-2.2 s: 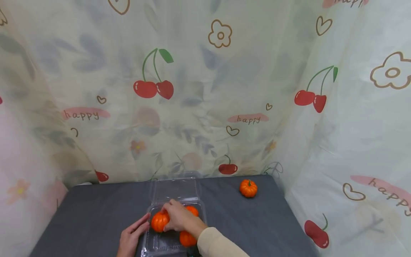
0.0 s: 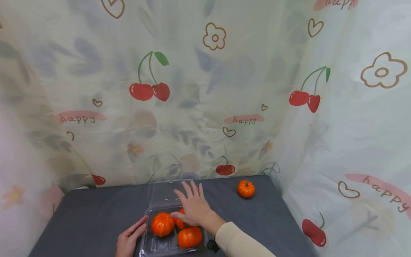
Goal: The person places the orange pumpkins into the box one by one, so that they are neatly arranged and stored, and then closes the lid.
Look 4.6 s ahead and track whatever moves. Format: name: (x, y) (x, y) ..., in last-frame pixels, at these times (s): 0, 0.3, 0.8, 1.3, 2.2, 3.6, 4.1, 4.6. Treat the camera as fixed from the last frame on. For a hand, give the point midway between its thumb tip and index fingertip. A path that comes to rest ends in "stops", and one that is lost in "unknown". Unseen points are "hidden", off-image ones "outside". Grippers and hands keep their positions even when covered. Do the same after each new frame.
right hand: (174, 199) (182, 196) (195, 195) (209, 195) (228, 192) (242, 187) stops

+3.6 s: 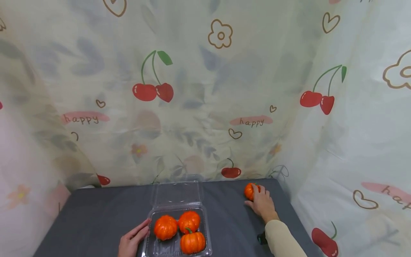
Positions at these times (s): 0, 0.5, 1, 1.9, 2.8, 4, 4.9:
small orange pumpkin: (252, 191) (254, 190) (251, 192) (247, 197) (239, 206) (218, 198) (194, 208)
right hand: (247, 190) (252, 189) (250, 190) (245, 195) (237, 204) (218, 193) (192, 202)

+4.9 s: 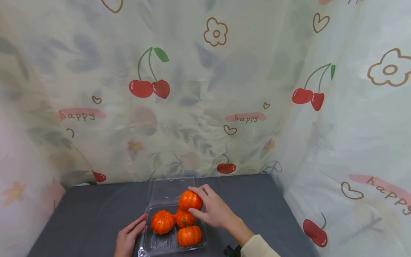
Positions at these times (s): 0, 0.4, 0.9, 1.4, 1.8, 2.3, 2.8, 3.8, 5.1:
small orange pumpkin: (191, 201) (177, 210) (169, 221) (163, 228) (161, 235) (160, 238) stops
right hand: (189, 196) (177, 205) (170, 217) (165, 224) (163, 230) (163, 232) (160, 233) (159, 235) (169, 218)

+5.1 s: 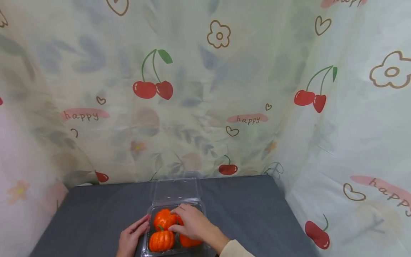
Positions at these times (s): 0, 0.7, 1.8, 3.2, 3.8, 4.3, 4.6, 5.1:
right hand: (171, 218) (193, 194) (200, 195) (200, 194) (201, 194) (202, 191) stops

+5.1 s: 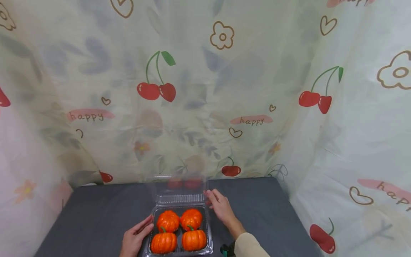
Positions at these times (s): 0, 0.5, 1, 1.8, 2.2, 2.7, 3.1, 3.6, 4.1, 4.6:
small orange pumpkin: (168, 221) (168, 221) (168, 221) (168, 221) (168, 221) (168, 221) (170, 219) (171, 217) (171, 210) (175, 204)
small orange pumpkin: (164, 243) (164, 243) (164, 243) (164, 243) (164, 243) (164, 243) (167, 238) (168, 237) (169, 228) (174, 221)
clear plastic box with hinged lid: (179, 228) (178, 228) (178, 229) (178, 229) (177, 230) (179, 230) (182, 226) (183, 224) (182, 216) (186, 209)
left hand: (155, 215) (155, 215) (155, 215) (150, 215) (152, 214) (153, 213) (156, 216) (156, 217) (157, 211) (160, 204)
right hand: (207, 193) (209, 196) (209, 201) (208, 206) (207, 210) (209, 208) (210, 210) (212, 212) (213, 218) (214, 219)

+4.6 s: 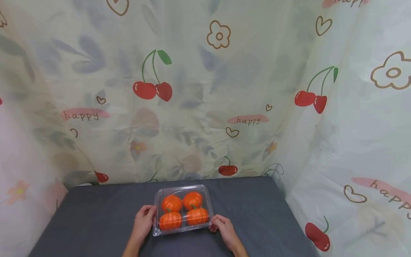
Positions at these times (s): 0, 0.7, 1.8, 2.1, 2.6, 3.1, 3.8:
left hand: (157, 204) (160, 203) (164, 220) stops

